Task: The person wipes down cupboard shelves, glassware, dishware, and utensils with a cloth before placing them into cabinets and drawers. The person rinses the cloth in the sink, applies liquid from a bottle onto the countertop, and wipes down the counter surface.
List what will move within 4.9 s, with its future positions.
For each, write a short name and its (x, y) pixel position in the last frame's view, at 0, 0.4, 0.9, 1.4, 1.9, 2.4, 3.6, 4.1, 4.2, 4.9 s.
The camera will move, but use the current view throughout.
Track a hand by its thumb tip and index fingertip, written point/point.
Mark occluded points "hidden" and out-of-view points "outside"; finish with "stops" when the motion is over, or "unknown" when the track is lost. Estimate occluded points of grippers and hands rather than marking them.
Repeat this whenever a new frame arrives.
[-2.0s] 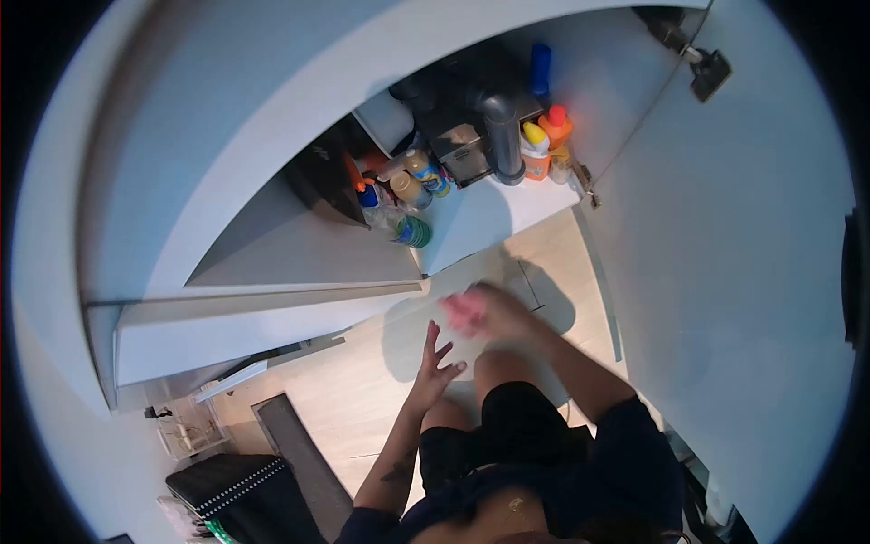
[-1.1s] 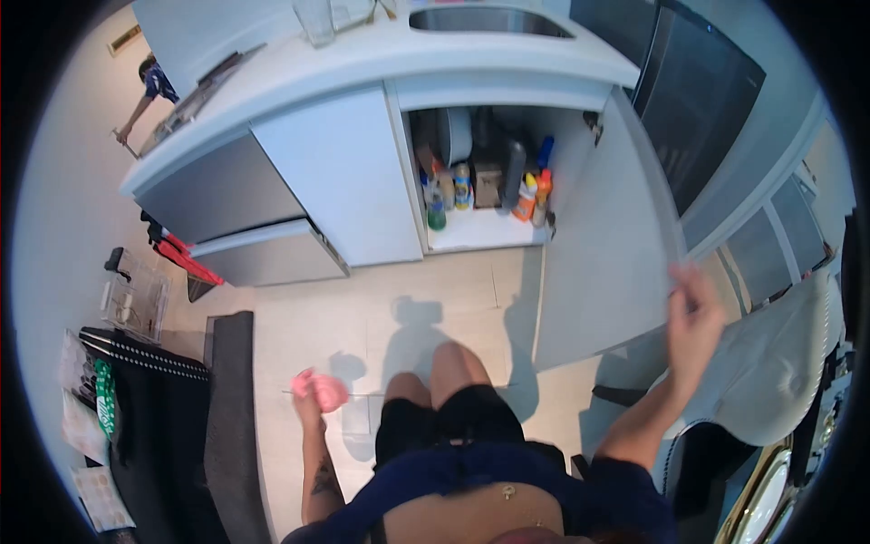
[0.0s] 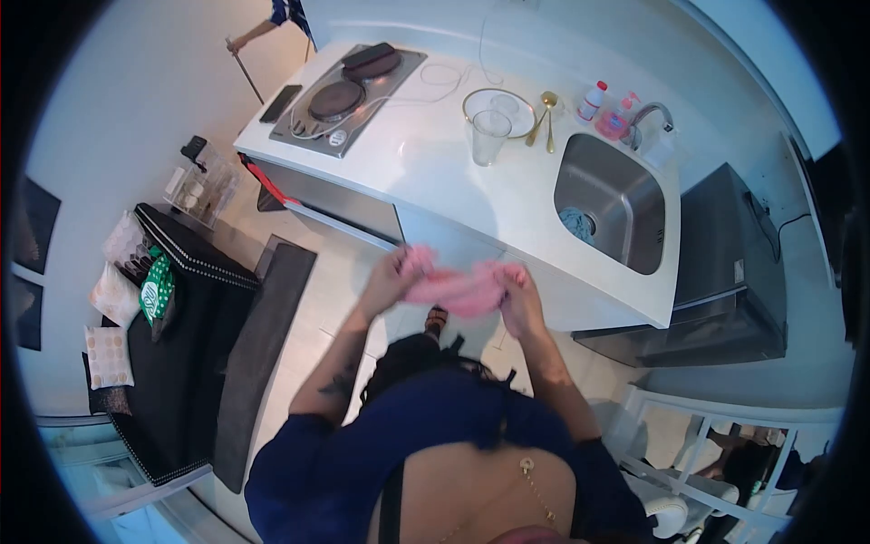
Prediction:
pink cloth: (457, 287) (413, 188) (434, 144) (441, 154) (486, 169) (513, 195) stops
tall textured drinking glass: (488, 137) (488, 137) (491, 138) (601, 166) (650, 196) (632, 168) (682, 218) (760, 130) (785, 106) hidden
left hand: (426, 265)/(425, 256) (426, 195)/(415, 170) (452, 149)/(450, 125) (457, 156)/(452, 135) (500, 169)/(496, 148) (684, 30)/(674, 6) (791, 224)/(825, 219) (734, 110)/(773, 103) (760, 92)/(791, 77) (727, 63)/(740, 43)
right hand: (492, 275)/(493, 266) (488, 205)/(494, 189) (480, 149)/(508, 130) (595, 176)/(613, 173) (664, 207)/(667, 186) (645, 169)/(628, 160) (695, 220)/(689, 204) (762, 142)/(776, 122) (795, 120)/(806, 112) unknown

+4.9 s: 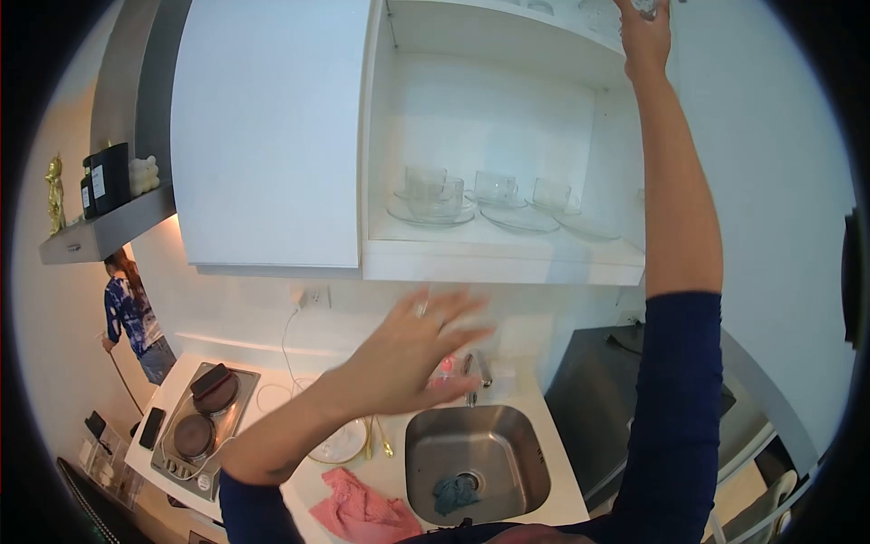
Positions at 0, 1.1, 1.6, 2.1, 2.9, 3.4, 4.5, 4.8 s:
left hand: (470, 376)/(484, 321) (353, 503)/(360, 493) (406, 522)/(398, 527) outside outside outside outside outside

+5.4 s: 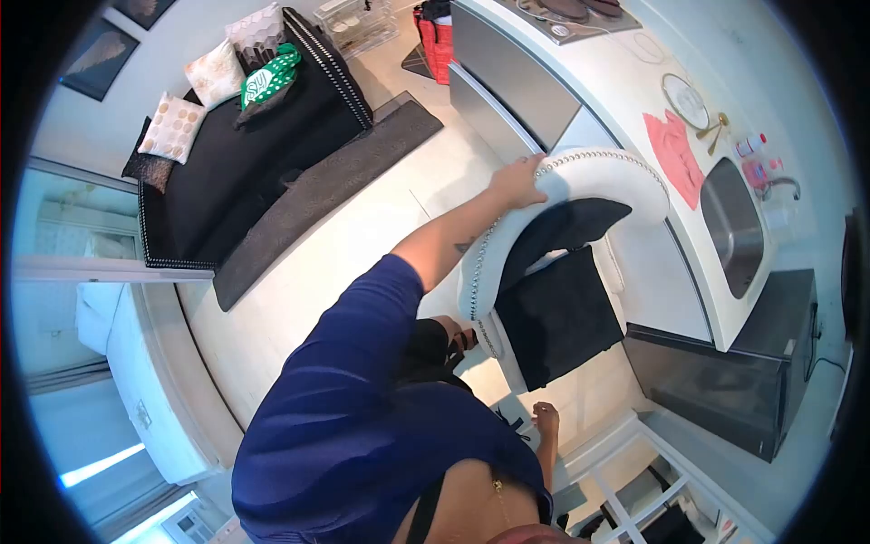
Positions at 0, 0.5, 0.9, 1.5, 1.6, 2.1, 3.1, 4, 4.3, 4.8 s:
pink cloth: (676, 156) (676, 156) (676, 156) (676, 156) (676, 156) (671, 145) (834, 242) hidden hidden hidden
white studded chair with black cushions: (557, 258) (567, 243) (581, 230) (603, 226) (616, 225) (825, 182) stops
right hand: (535, 401)/(535, 403) (532, 327)/(536, 321) (555, 337)/(558, 332) (607, 283)/(609, 275) (656, 281)/(658, 279) (685, 159)/(688, 147) unknown

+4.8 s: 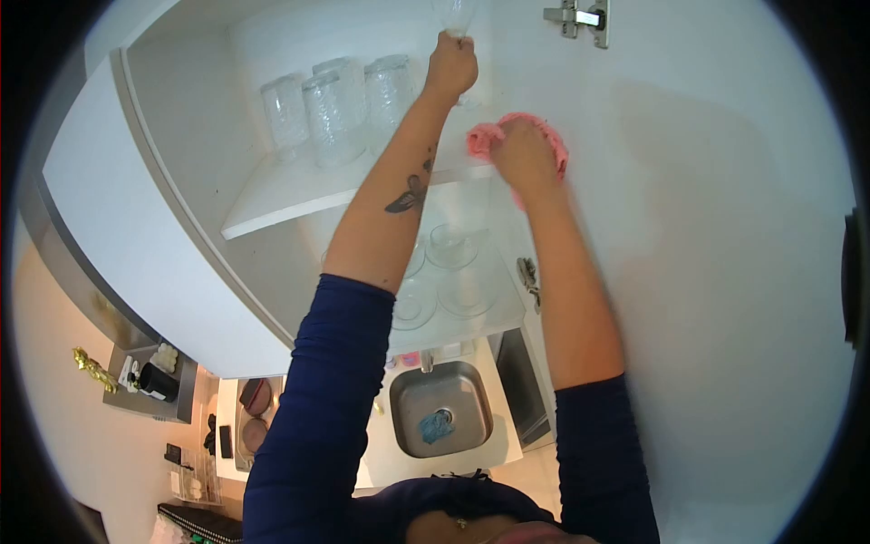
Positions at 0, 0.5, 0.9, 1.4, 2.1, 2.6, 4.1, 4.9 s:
pink cloth: (519, 146) (463, 112) (464, 130) (505, 349) (519, 351) (522, 343) (393, 446) outside
clear champagne flute: (455, 27) (330, 117) (269, 216) (418, 54) (479, 68) hidden (465, 56) (465, 56)
left hand: (466, 35)/(459, 39) (363, 147)/(359, 167) (300, 250)/(305, 263) (445, 53)/(437, 68) (491, 70)/(486, 73) (552, 166)/(547, 157) (382, 438)/(387, 419) outside
right hand: (495, 131)/(502, 134) (466, 114)/(471, 115) (445, 120)/(449, 125) (506, 321)/(493, 312) (526, 340)/(508, 328) (530, 329)/(510, 315) (380, 435)/(369, 421) (386, 84)/(416, 45)

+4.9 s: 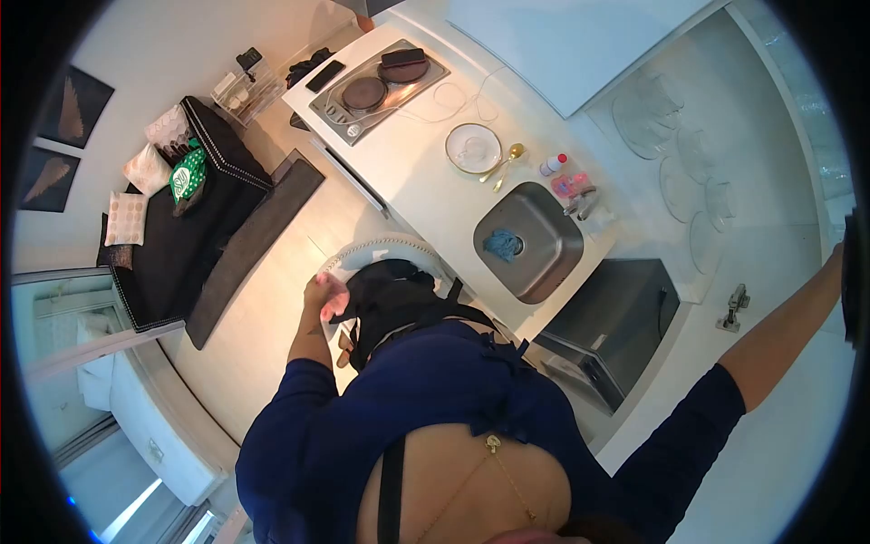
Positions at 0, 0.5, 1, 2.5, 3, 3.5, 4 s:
pink cloth: (334, 299) (352, 284) (618, 164) (577, 201) (549, 211) (702, 180) (773, 70)
narrow white wall cupboard door: (578, 38) (578, 38) (578, 38) (578, 38) (578, 38) (578, 38) outside
left hand: (329, 272)/(329, 273) (354, 255)/(368, 275) (625, 147)/(607, 132) (597, 174)/(579, 174) (564, 180)/(556, 182) (708, 154)/(697, 145) (673, 42)/outside

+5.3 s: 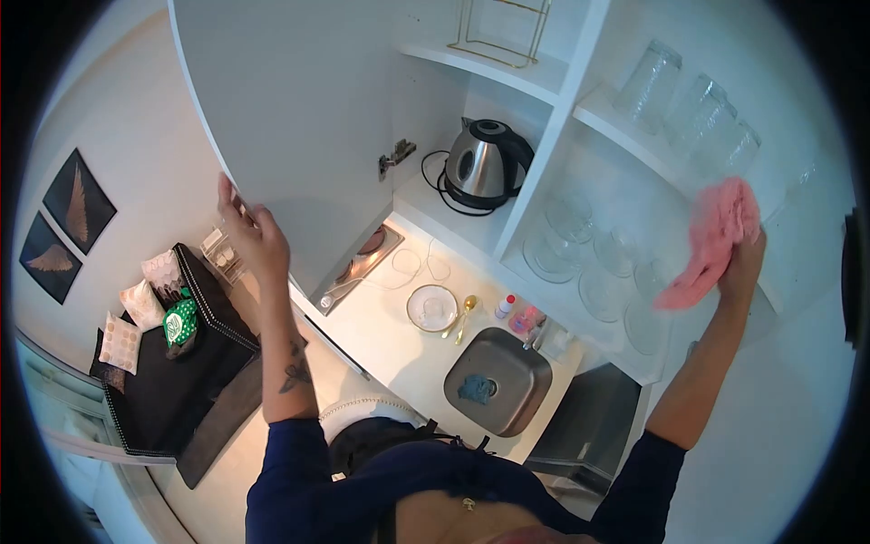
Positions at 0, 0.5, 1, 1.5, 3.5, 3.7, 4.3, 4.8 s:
pink cloth: (715, 239) (482, 283) (554, 177) (569, 61) (567, 283) (548, 405) (465, 290) (404, 210)
narrow white wall cupboard door: (292, 136) (262, 73) stops
gold wire rack: (500, 30) (505, 13) (475, 3) (378, 314) (455, 45) (484, 44) hidden hidden
left hand: (251, 201)/(218, 175) outside (404, 4)/(413, 9) (330, 297)/(340, 300) outside outside unknown
right hand: (733, 216)/(725, 200) (514, 272)/(487, 229) (580, 197)/(588, 148) (539, 46)/(545, 48) (592, 312)/(584, 292) (571, 403)/(565, 389) unknown

